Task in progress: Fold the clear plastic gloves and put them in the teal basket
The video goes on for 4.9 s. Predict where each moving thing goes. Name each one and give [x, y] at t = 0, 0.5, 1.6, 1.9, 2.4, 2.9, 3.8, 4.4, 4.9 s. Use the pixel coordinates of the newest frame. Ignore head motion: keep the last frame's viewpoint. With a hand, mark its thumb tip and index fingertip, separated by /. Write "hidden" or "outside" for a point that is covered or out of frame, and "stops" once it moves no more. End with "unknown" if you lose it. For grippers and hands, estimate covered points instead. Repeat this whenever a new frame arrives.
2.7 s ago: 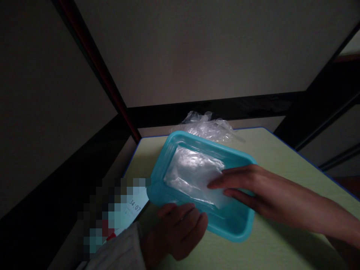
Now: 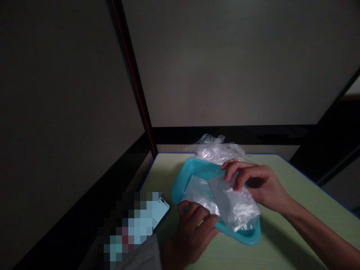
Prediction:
teal plastic basket: [215, 200] [213, 197] [213, 197] [213, 197] [213, 197] [215, 203] [220, 213] stops
folded clear plastic glove: [234, 201] [242, 218] [224, 221] [226, 219] [224, 183] [226, 201] [210, 205] [209, 206] [205, 204]
left hand: [218, 220]/[217, 221] [201, 222]/[197, 201] [202, 197]/[187, 180] [202, 197]/[188, 182] [207, 211]/[208, 200] [227, 240]/[225, 232] [224, 250]/[228, 251] unknown
right hand: [234, 190]/[238, 196] [242, 206]/[246, 215] [217, 209]/[219, 204] [215, 205]/[229, 206] [226, 179]/[227, 181] [227, 189]/[226, 190] [238, 223]/[229, 236] [237, 223]/[218, 225] [226, 223]/[203, 215]

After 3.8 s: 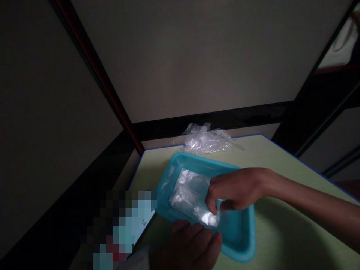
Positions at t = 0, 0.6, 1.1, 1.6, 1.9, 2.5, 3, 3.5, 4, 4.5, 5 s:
teal plastic basket: [206, 204] [206, 205] [207, 206] [205, 204] [206, 205] [205, 203] [178, 177] [167, 171] [161, 170] stops
folded clear plastic glove: [198, 197] [197, 197] [195, 195] [194, 195] [197, 199] [198, 199] [182, 179] [172, 171] [166, 169] stops
right hand: [226, 209]/[219, 223] [226, 208]/[208, 214] [216, 210]/[194, 206] [217, 211]/[190, 203] [218, 204]/[191, 198] [217, 191]/[199, 190] [221, 144]/[217, 144] [220, 160]/[211, 154] [218, 165]/[216, 159] [222, 136]/[223, 131] [221, 137]/[221, 132]

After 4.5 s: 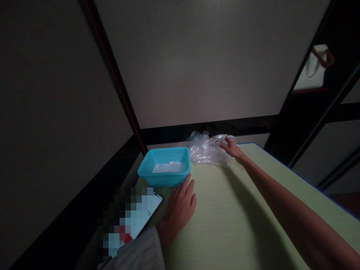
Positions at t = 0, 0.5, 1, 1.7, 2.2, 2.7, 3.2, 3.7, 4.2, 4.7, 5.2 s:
clear plastic glove: [217, 150] [214, 150] [219, 149] [215, 211] [216, 211] [223, 207] [223, 205] [228, 211] [231, 215] [234, 219] [237, 219]
left hand: [190, 193]/[195, 182] [194, 199]/[201, 192] [207, 197]/[211, 191] [208, 205]/[208, 191] [208, 203]/[207, 186] [203, 204]/[199, 178] [201, 191]/[197, 177] [207, 208]/[201, 180] [201, 206]/[206, 190] outside/[241, 255] outside/[239, 268]
right hand: [218, 143]/[219, 138] [217, 143]/[217, 140] [228, 164]/[218, 153] [227, 182]/[226, 182] [218, 196]/[216, 177] [230, 178]/[231, 166] [229, 187]/[221, 166] [235, 201]/[220, 177] [241, 171]/[234, 167] [223, 211]/[209, 210] [220, 199]/[208, 184]

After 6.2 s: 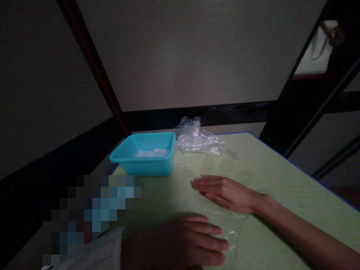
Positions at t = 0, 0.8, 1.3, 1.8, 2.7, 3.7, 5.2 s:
clear plastic glove: [215, 202] [220, 210] [215, 217] [216, 218] [222, 210] [224, 208] [224, 205]
left hand: outside [199, 217]/[205, 213] [179, 181]/[177, 169] [187, 184]/[181, 162] [197, 212]/[195, 184] [197, 214]/[194, 185] [194, 214]/[190, 183]
right hand: [206, 195]/[191, 190] [202, 188]/[194, 177] [197, 226]/[181, 212] [196, 230]/[179, 216] [195, 190]/[191, 172] [199, 181]/[194, 166] [206, 172]/[199, 161]

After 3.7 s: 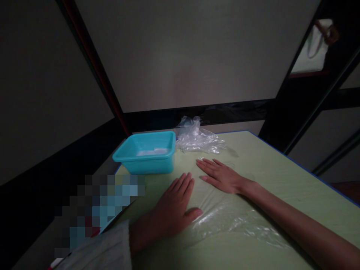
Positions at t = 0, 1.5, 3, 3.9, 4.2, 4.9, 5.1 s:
right hand: [200, 179]/[195, 165] [207, 170]/[199, 160] [216, 168]/[212, 157] [237, 229]/[226, 188] [245, 234]/[232, 190] [210, 190]/[197, 167] [201, 187]/[192, 171]

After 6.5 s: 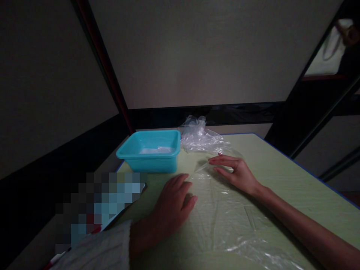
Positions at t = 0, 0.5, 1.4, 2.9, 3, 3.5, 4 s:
left hand: [192, 196]/[193, 189] [186, 196]/[189, 175] [188, 196]/[194, 177] [198, 210]/[195, 180] [198, 210]/[195, 180] [203, 210]/[199, 180] [202, 211]/[199, 180]
right hand: [213, 167]/[206, 166] [217, 186]/[203, 168] [222, 188]/[207, 175] [212, 211]/[199, 175] [212, 212]/[199, 177] [212, 222]/[196, 181] [224, 231]/[206, 188]

